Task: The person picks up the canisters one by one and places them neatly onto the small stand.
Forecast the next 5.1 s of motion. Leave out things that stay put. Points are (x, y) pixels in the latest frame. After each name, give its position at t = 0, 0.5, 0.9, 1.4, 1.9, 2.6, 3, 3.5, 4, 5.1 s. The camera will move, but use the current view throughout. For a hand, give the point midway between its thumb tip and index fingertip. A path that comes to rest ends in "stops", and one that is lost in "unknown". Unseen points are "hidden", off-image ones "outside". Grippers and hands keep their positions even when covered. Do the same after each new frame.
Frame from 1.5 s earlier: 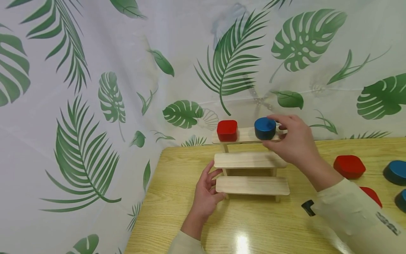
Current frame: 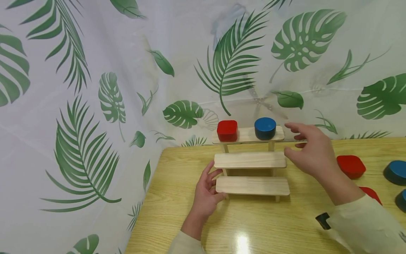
right hand: (285, 135) (295, 137) (302, 140) (311, 143) (321, 147) (336, 153) (339, 158) (340, 159) stops

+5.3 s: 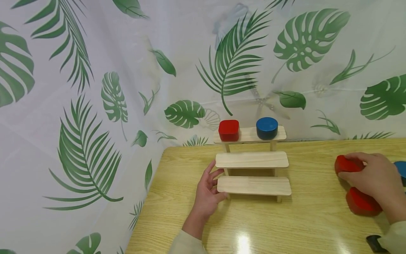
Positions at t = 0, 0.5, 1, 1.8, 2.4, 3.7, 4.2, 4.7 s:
red square canister: (349, 166) (345, 164) (342, 161) (334, 158) (325, 157) (295, 160) (287, 160) (279, 160)
right hand: (341, 162) (337, 161) (333, 159) (326, 155) (316, 154) (290, 157) (283, 158) (275, 158)

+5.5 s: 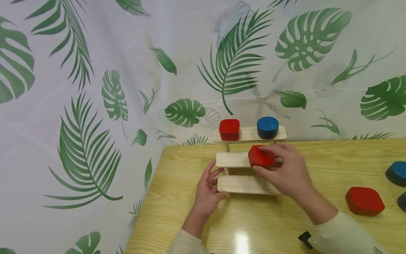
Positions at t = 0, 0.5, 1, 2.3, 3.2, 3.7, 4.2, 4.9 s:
red square canister: (262, 157) (255, 156) (246, 155) (233, 154) stops
right hand: (259, 155) (252, 155) (244, 154) (233, 154) (233, 154) (237, 155) (245, 156) (256, 157)

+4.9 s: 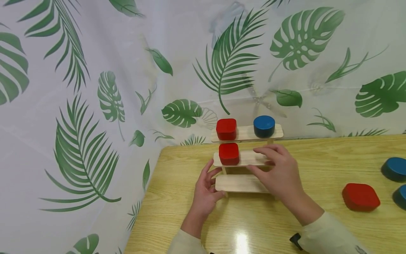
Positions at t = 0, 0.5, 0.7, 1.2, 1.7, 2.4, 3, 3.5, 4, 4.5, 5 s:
right hand: (253, 156) (259, 156) (262, 156) (269, 156) (275, 157) (286, 159) (299, 161) (313, 165) (323, 170) (333, 173) (340, 181)

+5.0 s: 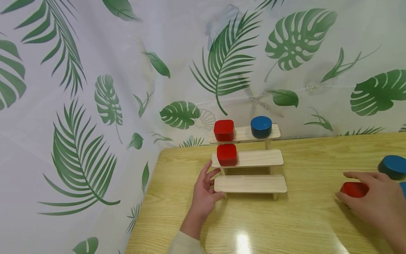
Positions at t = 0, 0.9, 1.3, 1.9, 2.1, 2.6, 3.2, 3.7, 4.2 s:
red square canister: (354, 191) (354, 188) (354, 188) (353, 186) (351, 183) (350, 178) (347, 174) (340, 169) (335, 166)
right hand: (338, 179) (340, 187) (341, 188) (339, 184) (338, 182) (336, 178) (331, 175) (326, 173) (320, 171)

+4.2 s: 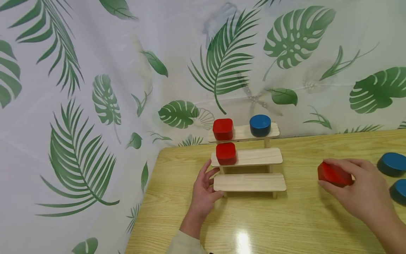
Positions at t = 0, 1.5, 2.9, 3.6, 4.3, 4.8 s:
red square canister: (334, 174) (301, 162) (264, 154) (261, 154) stops
right hand: (319, 169) (289, 158) (261, 151) (257, 150) stops

